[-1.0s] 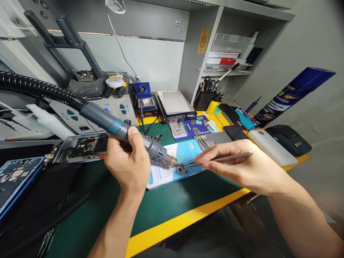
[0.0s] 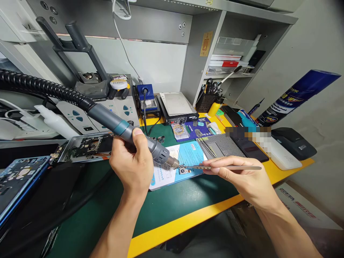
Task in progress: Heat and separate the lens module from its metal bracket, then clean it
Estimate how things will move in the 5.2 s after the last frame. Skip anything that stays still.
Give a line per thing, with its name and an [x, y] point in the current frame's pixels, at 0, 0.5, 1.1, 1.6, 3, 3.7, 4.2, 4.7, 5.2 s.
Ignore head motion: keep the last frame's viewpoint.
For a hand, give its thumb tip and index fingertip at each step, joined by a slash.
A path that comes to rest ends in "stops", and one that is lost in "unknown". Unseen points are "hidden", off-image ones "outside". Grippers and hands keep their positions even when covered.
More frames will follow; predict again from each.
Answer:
hot air gun handpiece: [133, 135] [133, 136] [132, 136] [129, 139] [125, 125] [131, 139] [136, 140] stops
curved-tip metal tweezers: [222, 168] [218, 166] [219, 166] [222, 169] [229, 184] [222, 203] [221, 203] [224, 202] [226, 191]
left hand: [137, 132]/[140, 133] [136, 133]/[139, 132] [132, 132]/[137, 133] [133, 136]/[136, 137] [127, 117]/[131, 123] [135, 135]/[137, 142] [139, 136]/[141, 141] stops
right hand: [214, 168]/[211, 168] [214, 162]/[212, 160] [214, 162]/[212, 159] [214, 165]/[212, 162] [212, 181]/[206, 177] [209, 194]/[203, 189] [209, 196]/[202, 189] [214, 196]/[205, 193] [214, 189]/[206, 186]

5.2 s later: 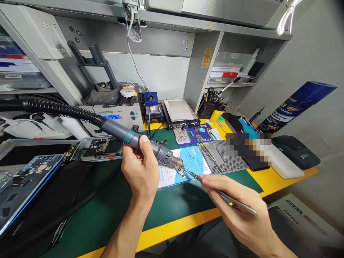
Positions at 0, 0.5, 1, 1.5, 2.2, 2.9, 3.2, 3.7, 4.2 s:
hot air gun handpiece: [140, 142] [140, 143] [138, 143] [133, 149] [132, 153] stops
curved-tip metal tweezers: [220, 193] [221, 181] [222, 186] [222, 189] [222, 185] [218, 176] [219, 176] [219, 175] [220, 167]
left hand: [144, 138]/[145, 143] [143, 139]/[145, 144] [140, 139]/[143, 145] [136, 143]/[138, 147] [133, 149]/[135, 150] [133, 148]/[137, 150] [132, 147]/[136, 148] [135, 147]/[138, 149] [136, 147]/[139, 149]
right hand: [211, 190]/[202, 187] [212, 180]/[210, 174] [213, 184]/[210, 179] [212, 186]/[209, 182] [213, 180]/[211, 177] [214, 171]/[212, 167] [214, 171]/[212, 167] [214, 169]/[211, 166] [215, 162]/[213, 160]

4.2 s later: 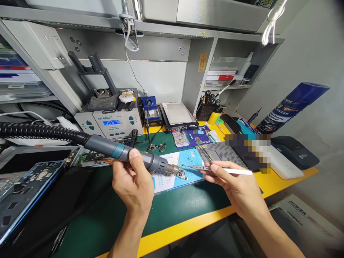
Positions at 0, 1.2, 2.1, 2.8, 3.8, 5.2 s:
curved-tip metal tweezers: [218, 169] [217, 168] [221, 178] [218, 172] [217, 170] [216, 167]
right hand: [213, 164]/[211, 163] [212, 166]/[211, 162] [211, 181]/[208, 183] [210, 170]/[208, 167] [208, 172]/[206, 169] [205, 168]/[203, 167]

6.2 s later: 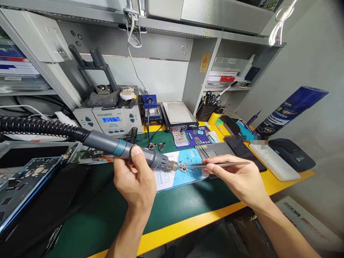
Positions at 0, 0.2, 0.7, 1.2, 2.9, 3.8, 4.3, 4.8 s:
hot air gun handpiece: [133, 153] [134, 153] [136, 152] [136, 152] outside [59, 22] [66, 34] [72, 39]
curved-tip metal tweezers: [217, 165] [217, 164] [215, 164] [215, 162] [230, 154] [230, 154] [231, 153] [240, 151]
right hand: [208, 164]/[206, 163] [207, 164]/[205, 164] [208, 162]/[206, 162] [210, 162]/[208, 160] [226, 149]/[217, 148] [226, 149]/[221, 148] [226, 149]/[221, 149] [227, 145]/[225, 145]

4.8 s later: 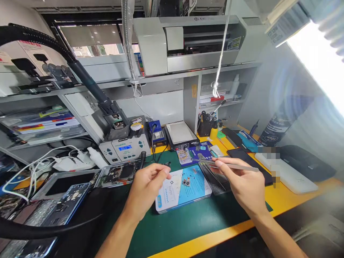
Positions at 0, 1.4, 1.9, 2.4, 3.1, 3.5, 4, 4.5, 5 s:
curved-tip metal tweezers: [229, 166] [165, 180] stops
straight metal tweezers: [214, 176] [210, 171] [217, 134] [198, 151] [200, 156] stops
left hand: [171, 168]/[171, 174] [169, 180]/[168, 188] [168, 180]/[169, 189] [166, 181]/[165, 198] [166, 182]/[170, 181] [164, 182]/[170, 176] stops
right hand: [217, 162]/[217, 161] [215, 175]/[216, 181] [225, 135]/[210, 137] [198, 146]/[195, 156] [199, 158]/[196, 156] [199, 161]/[195, 158] [197, 160]/[195, 158] [196, 159]/[194, 157] [195, 158]/[194, 157]

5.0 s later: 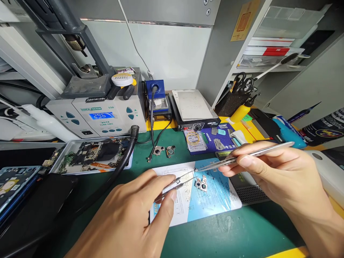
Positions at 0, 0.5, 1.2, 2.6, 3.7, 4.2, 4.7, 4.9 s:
curved-tip metal tweezers: [169, 187] [169, 187] [169, 187] [172, 181] [170, 178] [172, 176] [173, 173] [172, 168]
straight metal tweezers: [245, 157] [244, 157] [240, 155] [247, 159] [230, 154] [227, 155] [267, 165] [236, 196]
tiny dark lens frame piece: [195, 170] [195, 170] [195, 169] [195, 163] [199, 163] [204, 159] [200, 166] [196, 173]
left hand: [170, 193]/[180, 179] [171, 192]/[180, 178] [171, 192]/[183, 181] [174, 186]/[177, 174] [176, 184]/[178, 183] [181, 182]/[176, 204] [176, 170]/[169, 201] [174, 167]/[169, 195]
right hand: [237, 159]/[235, 156] [237, 161]/[235, 155] [232, 157]/[230, 157] [235, 155]/[235, 159] [225, 149]/[225, 154] [221, 153]/[226, 150] [244, 161]/[249, 163] [238, 210]/[228, 211]

